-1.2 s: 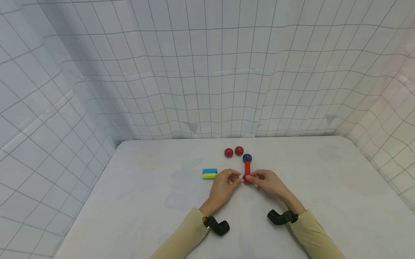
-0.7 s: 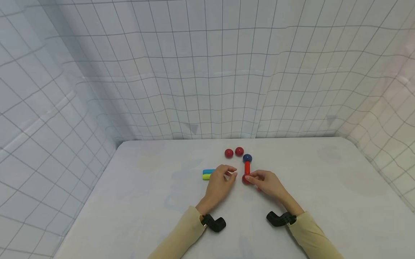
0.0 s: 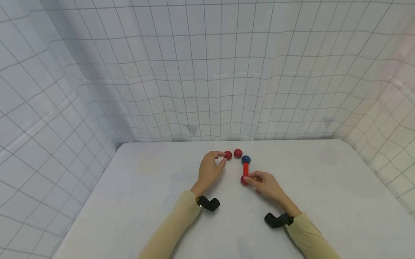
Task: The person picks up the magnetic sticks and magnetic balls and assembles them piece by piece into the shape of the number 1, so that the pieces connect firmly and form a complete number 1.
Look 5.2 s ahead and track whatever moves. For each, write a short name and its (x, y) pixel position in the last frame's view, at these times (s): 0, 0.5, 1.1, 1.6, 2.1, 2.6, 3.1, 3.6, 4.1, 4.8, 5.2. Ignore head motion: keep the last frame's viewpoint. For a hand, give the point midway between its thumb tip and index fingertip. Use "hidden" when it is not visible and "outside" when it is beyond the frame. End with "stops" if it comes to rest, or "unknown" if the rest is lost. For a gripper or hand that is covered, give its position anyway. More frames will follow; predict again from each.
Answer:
red magnetic ball: (228, 155) (228, 155) (228, 155) (226, 155) (227, 157) (227, 162) (229, 170) stops
left hand: (218, 157) (221, 152) (224, 154) (222, 155) (224, 159) (222, 162) (225, 170) (225, 173) (225, 172) (220, 170) (209, 176)

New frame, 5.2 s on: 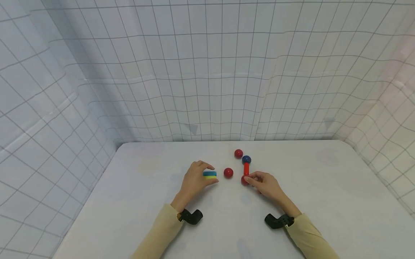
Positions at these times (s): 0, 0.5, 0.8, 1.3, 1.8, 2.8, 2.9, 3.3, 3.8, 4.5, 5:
yellow magnetic stick: (210, 178) (208, 178) (209, 178) (209, 182) (213, 185) (235, 191) (236, 191) (240, 191) (242, 192) stops
left hand: (209, 175) (204, 180) (204, 180) (205, 183) (209, 188) (229, 195) (230, 194) (234, 194) (237, 193) stops

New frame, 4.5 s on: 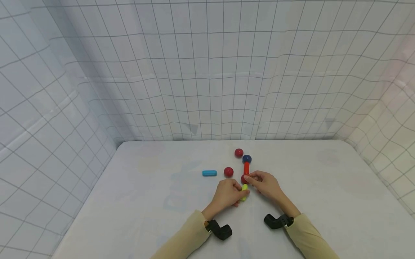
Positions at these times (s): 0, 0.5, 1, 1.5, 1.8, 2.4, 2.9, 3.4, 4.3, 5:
left hand: (239, 192) (239, 191) (239, 191) (239, 191) (239, 191) (240, 191) (240, 190) (239, 190) (232, 177) (227, 171)

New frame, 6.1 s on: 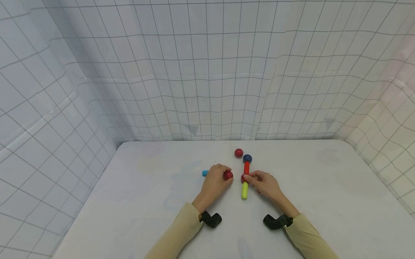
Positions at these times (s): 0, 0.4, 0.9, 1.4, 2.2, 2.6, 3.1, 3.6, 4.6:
red magnetic ball: (228, 176) (229, 180) (229, 184) (231, 188) (234, 194) (235, 196) (236, 199) (236, 201) (238, 202)
left hand: (225, 175) (226, 179) (226, 183) (227, 188) (229, 194) (231, 196) (232, 199) (232, 200) (233, 202)

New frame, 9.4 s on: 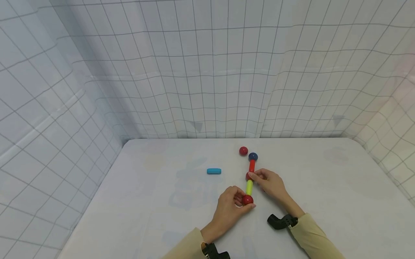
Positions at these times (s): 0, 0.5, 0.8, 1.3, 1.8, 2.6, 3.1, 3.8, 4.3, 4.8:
light blue magnetic stick: (214, 171) (214, 171) (214, 171) (214, 171) (214, 171) (216, 172) (216, 174) (217, 177) (219, 186) (226, 190)
left hand: (244, 200) (241, 196) (237, 192) (225, 180) (217, 171) (212, 171) (211, 172) (212, 178) (215, 185) (221, 192)

